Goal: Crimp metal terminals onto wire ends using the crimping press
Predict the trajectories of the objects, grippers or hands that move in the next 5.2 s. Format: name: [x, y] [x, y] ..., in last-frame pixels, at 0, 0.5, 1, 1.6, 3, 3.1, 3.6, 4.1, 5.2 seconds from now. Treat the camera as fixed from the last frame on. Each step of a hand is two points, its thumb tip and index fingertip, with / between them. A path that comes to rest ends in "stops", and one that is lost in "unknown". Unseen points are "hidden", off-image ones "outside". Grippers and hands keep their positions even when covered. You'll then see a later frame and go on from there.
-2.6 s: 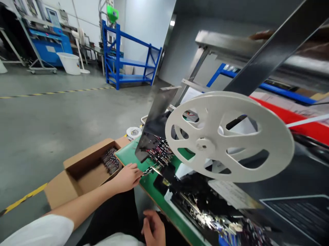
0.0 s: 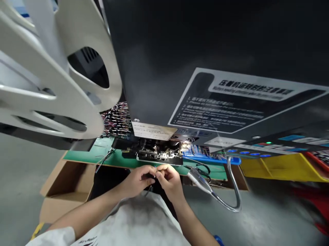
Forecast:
black multi-core cable: [154, 178] [153, 178] [152, 182] [157, 172] [161, 166] [161, 166] stops
left hand: [157, 179]/[157, 179] [154, 177]/[154, 176] [154, 180]/[155, 179] [155, 174]/[157, 175] [162, 168]/[162, 168] [162, 169]/[162, 169] [159, 168]/[161, 168] [158, 166]/[162, 166] [157, 165]/[161, 164]
right hand: [157, 171]/[158, 172] [153, 176]/[152, 176] [153, 177]/[155, 182] [161, 168]/[162, 175] [164, 162]/[164, 165] [164, 161]/[165, 163] [163, 161]/[162, 159] stops

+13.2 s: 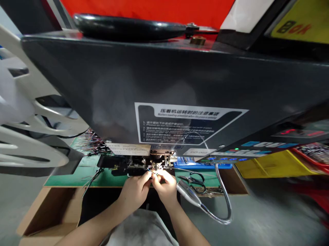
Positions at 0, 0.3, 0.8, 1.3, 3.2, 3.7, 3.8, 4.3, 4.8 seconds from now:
black multi-core cable: hidden hidden hidden hidden [99, 172] [86, 172] [83, 177] [99, 191] [98, 200]
black multi-core cable: [94, 178] [94, 178] [94, 178] [94, 178] [94, 178] [94, 178] [84, 174] [102, 183] [107, 182]
left hand: [147, 180]/[152, 178] [147, 179]/[152, 178] [148, 180]/[152, 181] [149, 180]/[152, 180] [94, 178]/[96, 176] [81, 179]/[87, 176] [81, 184]/[86, 182] [88, 193]/[94, 198] [91, 204]/[96, 213]

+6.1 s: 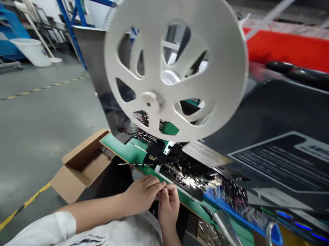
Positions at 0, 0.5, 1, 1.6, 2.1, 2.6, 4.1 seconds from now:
black multi-core cable: [160, 195] [159, 200] [170, 196] [178, 199] [182, 190] [181, 188] [180, 187]
left hand: [158, 191]/[167, 185] [165, 197]/[162, 200] [173, 194]/[172, 196] [191, 203]/[185, 205] [185, 195]/[182, 195] [183, 192]/[180, 193] [180, 190]/[179, 192]
right hand: [165, 186]/[164, 189] [163, 190]/[165, 195] [177, 194]/[176, 198] [182, 195]/[185, 200] [188, 187]/[188, 190] [184, 186]/[185, 183] [184, 186]/[184, 183]

